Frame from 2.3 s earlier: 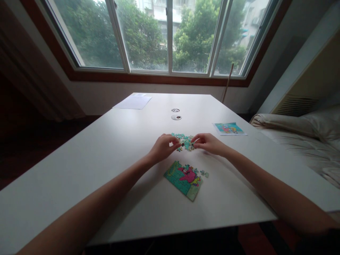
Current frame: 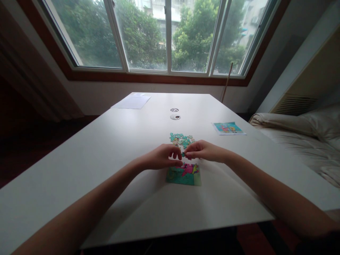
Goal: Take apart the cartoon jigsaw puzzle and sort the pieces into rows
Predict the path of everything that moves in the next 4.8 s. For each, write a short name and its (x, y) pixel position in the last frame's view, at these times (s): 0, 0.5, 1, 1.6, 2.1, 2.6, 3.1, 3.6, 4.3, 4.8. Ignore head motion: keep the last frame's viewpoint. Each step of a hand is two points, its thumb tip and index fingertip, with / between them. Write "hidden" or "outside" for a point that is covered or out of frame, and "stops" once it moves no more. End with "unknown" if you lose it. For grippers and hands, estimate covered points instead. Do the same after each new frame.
assembled cartoon jigsaw section: (184, 175) (183, 176) (183, 176) (183, 172) (184, 173) (178, 174) (176, 179) stops
left hand: (183, 165)/(180, 162) (181, 148)/(180, 150) (172, 148)/(170, 145) (179, 170)/(180, 163) (182, 171)/(181, 164) (180, 171)/(181, 162) (187, 151)/(184, 149) (187, 146)/(184, 147) (183, 142)/(179, 144) (184, 141)/(184, 143)
right hand: (186, 156)/(184, 158) (188, 149)/(184, 146) (192, 161)/(192, 154) (199, 177)/(194, 160) (194, 170)/(192, 166) (192, 147)/(191, 145) (186, 144)/(185, 143) (182, 152)/(182, 149) (185, 144)/(184, 139) (183, 143)/(184, 138)

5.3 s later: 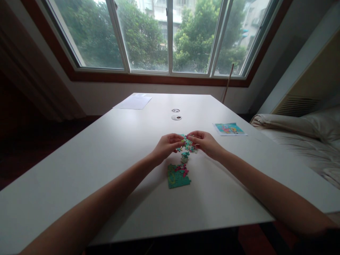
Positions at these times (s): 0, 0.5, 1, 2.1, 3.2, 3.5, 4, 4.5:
assembled cartoon jigsaw section: (178, 177) (178, 177) (178, 177) (178, 177) (192, 168) (191, 170) stops
left hand: (186, 143)/(184, 141) (177, 146)/(178, 145) (184, 157)/(183, 156) (183, 153)/(184, 150) (176, 162)/(176, 159) (181, 153)/(182, 154) (187, 165)/(186, 165) (174, 147)/(174, 149)
right hand: (188, 138)/(188, 137) (188, 159)/(183, 150) (186, 153)/(187, 152) (193, 141)/(191, 139) (195, 168)/(193, 162) (191, 157)/(194, 154) (196, 168)/(197, 161) (196, 154)/(197, 152)

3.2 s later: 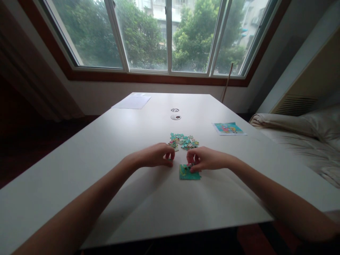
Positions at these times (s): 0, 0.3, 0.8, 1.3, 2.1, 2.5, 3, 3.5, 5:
assembled cartoon jigsaw section: (189, 172) (188, 174) (187, 175) (187, 176) (187, 170) (185, 166) (184, 153) (177, 151) (181, 147)
left hand: (172, 165)/(173, 162) (177, 155)/(178, 156) (184, 169)/(183, 169) (171, 150)/(170, 151) (181, 173)/(181, 159) (185, 172)/(183, 166) (185, 155)/(184, 157) (180, 150)/(179, 154) (182, 151)/(177, 143)
right hand: (193, 171)/(191, 166) (188, 160)/(192, 157) (194, 172)/(195, 164) (194, 156)/(195, 155) (195, 179)/(193, 165) (190, 169)/(187, 161) (191, 151)/(186, 147) (184, 149)/(181, 146) (183, 143)/(183, 147)

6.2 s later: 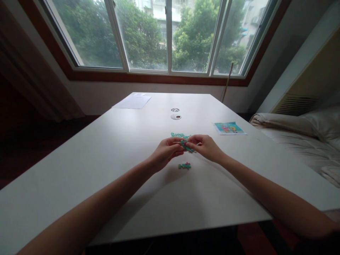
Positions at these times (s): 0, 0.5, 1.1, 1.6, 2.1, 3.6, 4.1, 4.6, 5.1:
pile of loose puzzle pieces: (181, 139) (181, 139) (181, 139) (181, 139) (181, 139) (178, 143) (169, 141) (142, 142) (121, 142)
left hand: (186, 148)/(186, 142) (183, 141)/(179, 139) (174, 141)/(176, 139) (179, 154)/(179, 156) (184, 166)/(187, 165) (168, 153)/(164, 134) (168, 148)/(166, 133) (140, 147)/(139, 136) (116, 144)/(118, 138)
right hand: (187, 144)/(186, 145) (186, 144)/(186, 143) (190, 168)/(188, 161) (194, 170)/(192, 163) (192, 168)/(193, 163) (191, 159)/(190, 133) (172, 155)/(168, 130) (139, 152)/(138, 136) (111, 150)/(115, 140)

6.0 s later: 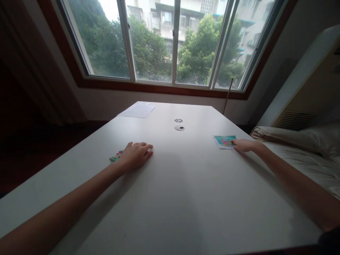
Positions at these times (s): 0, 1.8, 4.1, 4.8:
left hand: (153, 152)/(154, 148) (82, 189)/(94, 173) unknown

